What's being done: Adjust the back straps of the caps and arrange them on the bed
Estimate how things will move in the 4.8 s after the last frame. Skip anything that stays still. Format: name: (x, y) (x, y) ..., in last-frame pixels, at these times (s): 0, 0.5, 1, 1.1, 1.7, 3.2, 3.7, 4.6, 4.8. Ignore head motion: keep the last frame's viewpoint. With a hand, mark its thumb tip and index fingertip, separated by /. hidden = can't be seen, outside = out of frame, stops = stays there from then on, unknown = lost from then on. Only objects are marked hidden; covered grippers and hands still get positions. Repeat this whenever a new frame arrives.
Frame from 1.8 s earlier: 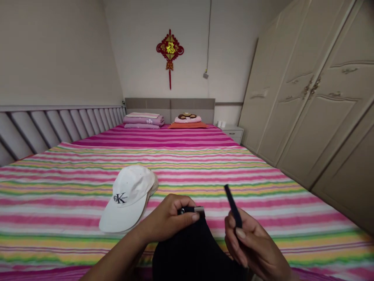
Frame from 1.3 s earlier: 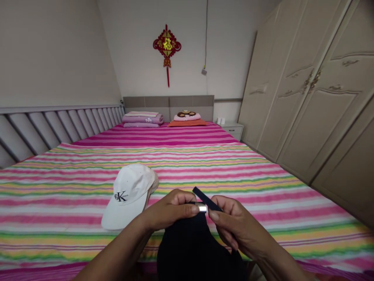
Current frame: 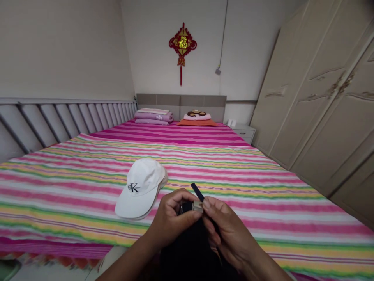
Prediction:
dark navy baseball cap: (190, 254) (191, 255) (194, 259) (194, 259) (196, 268) (199, 269) (200, 272) (193, 276) (195, 280)
left hand: (200, 213)/(198, 203) (194, 203)/(197, 200) (196, 207)/(198, 203) (196, 208)/(199, 204) (201, 220)/(203, 211) (201, 220)/(204, 212) (202, 223)/(205, 214) (198, 225)/(200, 220) (197, 229)/(200, 222)
right hand: (204, 198)/(203, 213) (215, 208)/(222, 221) (213, 214)/(218, 224) (212, 212)/(217, 224) (209, 215)/(214, 231) (208, 211)/(212, 227) (212, 215)/(213, 224) (206, 226)/(212, 221) (204, 227)/(213, 221)

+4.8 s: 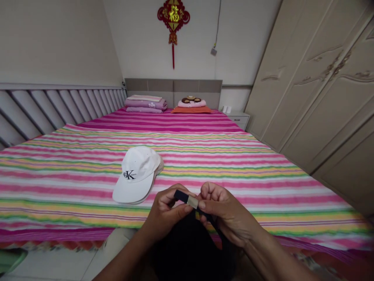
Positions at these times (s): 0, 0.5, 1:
right hand: (198, 204)/(206, 198) (198, 205)/(201, 214) (199, 204)/(198, 214)

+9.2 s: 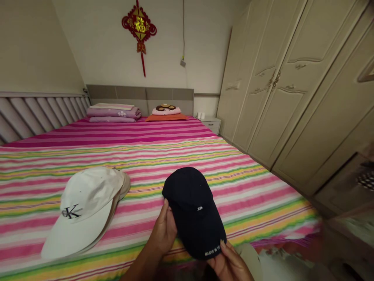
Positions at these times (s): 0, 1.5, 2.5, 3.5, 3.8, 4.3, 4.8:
dark navy baseball cap: (194, 209) (224, 176) (221, 182) stops
white CK baseball cap: (85, 207) (85, 207) (85, 207) (80, 201) (77, 194) (80, 195) (75, 181)
left hand: (169, 199)/(180, 195) (172, 217)/(175, 219) (143, 220)/(144, 219) (60, 242)/(55, 243) (67, 232)/(57, 225) (70, 231)/(62, 226) (91, 227)/(79, 213)
right hand: (221, 238)/(217, 231) (239, 196)/(237, 189) (196, 241)/(192, 243) (187, 239)/(183, 239) (187, 239)/(183, 240) (188, 240)/(183, 242) (171, 239)/(173, 248)

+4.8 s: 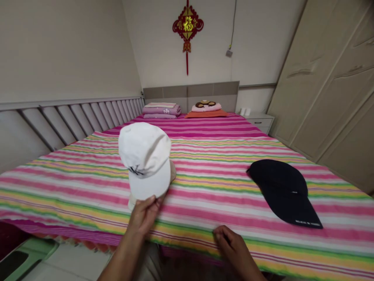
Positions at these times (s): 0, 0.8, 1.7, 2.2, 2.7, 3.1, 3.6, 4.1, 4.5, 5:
white CK baseball cap: (146, 160) (215, 223) (225, 263) (218, 264) (216, 255) (216, 267) (217, 266) (215, 265) (213, 265) (214, 272)
left hand: (155, 197)/(148, 184) (186, 228)/(197, 229) (200, 211)/(198, 212) (212, 203)/(204, 203) (209, 191)/(207, 191) (220, 204)/(217, 197) (230, 224)/(233, 207) (218, 201)/(219, 196) (218, 207)/(217, 197) (225, 228)/(231, 214)
right hand: (216, 232)/(217, 241) (242, 202)/(222, 203) (271, 246)/(265, 249) (286, 247)/(283, 250) (287, 209)/(273, 215) (256, 218)/(252, 221) (235, 208)/(236, 219) (245, 212)/(251, 231) (238, 212)/(243, 232) (233, 219)/(237, 236)

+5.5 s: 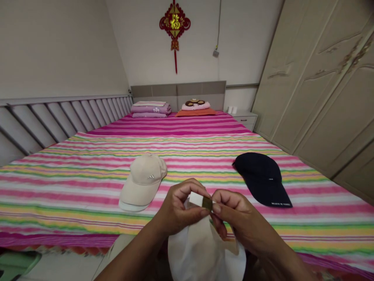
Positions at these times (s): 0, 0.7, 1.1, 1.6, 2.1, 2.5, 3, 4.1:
white CK baseball cap: (202, 250) (202, 258) (206, 264) (211, 267) (217, 267) (221, 265) (221, 249) (218, 235)
left hand: (207, 210)/(208, 197) (207, 212)/(209, 198) (208, 216)/(211, 199) (211, 218)/(213, 201) (209, 204)/(212, 202) (207, 211)/(208, 196) (194, 198)/(198, 208) (189, 215)/(194, 209)
right hand: (212, 202)/(217, 214) (216, 205)/(218, 212) (219, 206)/(222, 216) (217, 209)/(223, 215) (213, 209)/(221, 215) (222, 201)/(226, 223) (228, 192)/(232, 202) (236, 194)/(228, 193)

